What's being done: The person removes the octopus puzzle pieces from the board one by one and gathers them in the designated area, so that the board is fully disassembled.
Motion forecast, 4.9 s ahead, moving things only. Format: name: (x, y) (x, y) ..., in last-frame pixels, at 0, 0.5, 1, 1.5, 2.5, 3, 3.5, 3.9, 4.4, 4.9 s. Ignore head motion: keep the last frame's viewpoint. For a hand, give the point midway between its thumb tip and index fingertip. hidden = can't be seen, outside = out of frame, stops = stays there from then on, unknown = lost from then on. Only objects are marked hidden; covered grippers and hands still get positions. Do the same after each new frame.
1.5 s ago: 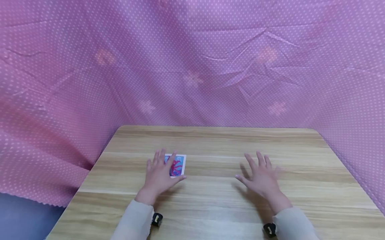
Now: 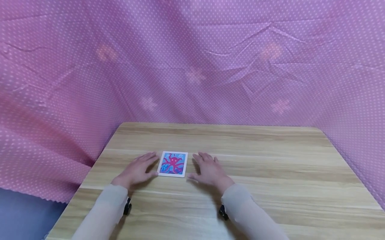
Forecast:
white square puzzle board: (173, 164) (173, 163) (174, 165) (182, 168) (207, 176) (216, 179) (220, 182) (221, 182) stops
blue corner puzzle piece: (167, 157) (167, 157) (168, 157) (175, 160) (199, 167) (207, 170) (212, 172) stops
blue edge puzzle piece with pink arch: (174, 157) (174, 157) (176, 157) (183, 160) (206, 166) (215, 169) (220, 172) (220, 173) stops
blue and pink corner puzzle piece: (182, 157) (182, 157) (183, 158) (191, 161) (214, 168) (223, 171) (228, 174) (228, 174) stops
blue puzzle piece with pink tentacle: (165, 163) (165, 163) (167, 164) (174, 167) (199, 174) (207, 178) (211, 180) (212, 181) stops
pink octopus face puzzle piece: (173, 163) (173, 163) (174, 164) (182, 168) (207, 175) (216, 179) (220, 181) (221, 182) stops
blue and pink striped puzzle piece: (180, 164) (180, 164) (182, 165) (190, 168) (215, 176) (224, 179) (229, 182) (229, 183) hidden hidden
left hand: (156, 164) (157, 164) (159, 166) (167, 170) (191, 179) (199, 182) (204, 185) (204, 186) (206, 188) (210, 189)
right hand: (188, 164) (183, 166) (183, 168) (191, 171) (216, 179) (225, 183) (229, 186) (230, 186) (220, 176) (210, 170)

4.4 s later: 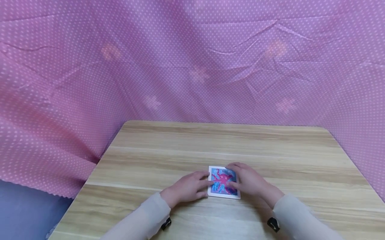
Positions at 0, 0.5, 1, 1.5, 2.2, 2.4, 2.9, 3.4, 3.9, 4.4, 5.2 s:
blue corner puzzle piece: (215, 173) (215, 173) (215, 173) (216, 171) (218, 172) (219, 170) (234, 167) (247, 168) (252, 172) stops
right hand: (223, 175) (213, 169) (216, 169) (212, 172) (215, 170) (216, 168) (232, 165) (244, 165) (249, 169) (247, 166) (227, 175)

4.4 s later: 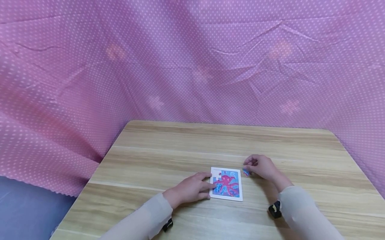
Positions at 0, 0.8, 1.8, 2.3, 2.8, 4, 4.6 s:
blue edge puzzle piece with pink arch: (226, 173) (226, 173) (225, 174) (225, 173) (233, 169) (259, 173) (259, 173)
right hand: (242, 165) (221, 170) (220, 175) (222, 171) (231, 165) (256, 172) (256, 171)

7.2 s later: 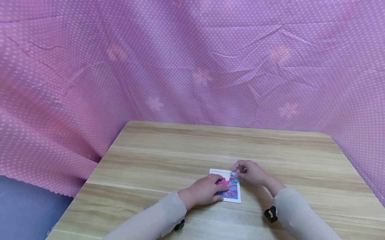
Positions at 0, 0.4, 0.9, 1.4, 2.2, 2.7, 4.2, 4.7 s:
blue and pink corner puzzle piece: (234, 176) (243, 174) (263, 177) (273, 178) stops
blue puzzle piece with pink tentacle: hidden hidden hidden hidden hidden (216, 183) (215, 181) (230, 175)
right hand: (231, 174) (240, 170) (259, 171) (268, 175) (259, 170) (233, 172) (215, 178) (230, 172)

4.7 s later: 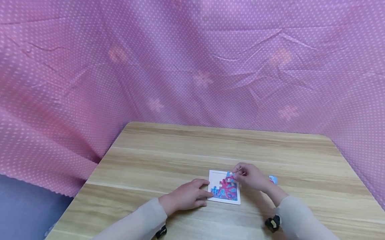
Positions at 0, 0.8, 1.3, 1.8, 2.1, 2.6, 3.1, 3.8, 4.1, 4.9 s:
blue puzzle piece with pink tentacle: (230, 177) (246, 186) stops
pink octopus face puzzle piece: (224, 185) (224, 185) (224, 185) (224, 185) (224, 185) (223, 185) (224, 183) (239, 182) (251, 183) (259, 190)
left hand: (208, 199) (208, 200) (208, 200) (211, 198) (216, 200) stops
right hand: (230, 175) (246, 184) (247, 183) (234, 178) (226, 179) (222, 181) (222, 180) (238, 177) (249, 180) (258, 186)

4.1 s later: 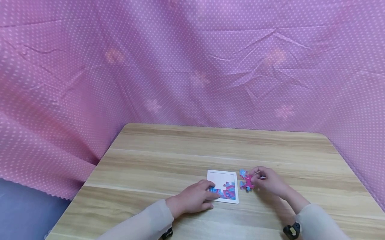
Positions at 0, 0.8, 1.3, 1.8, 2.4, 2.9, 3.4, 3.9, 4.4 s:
pink octopus face puzzle piece: (249, 181) (258, 188) stops
blue and pink striped puzzle piece: (230, 187) (230, 187) (230, 187) (230, 187) (229, 186) (231, 184) (249, 181) (268, 187) (271, 189)
left hand: (215, 201) (215, 200) (218, 201) (223, 204) (223, 204) (222, 204) (222, 203) stops
right hand: (247, 178) (256, 184) (247, 180) (231, 180) (228, 181) (230, 180) (249, 179) (265, 185) (269, 186)

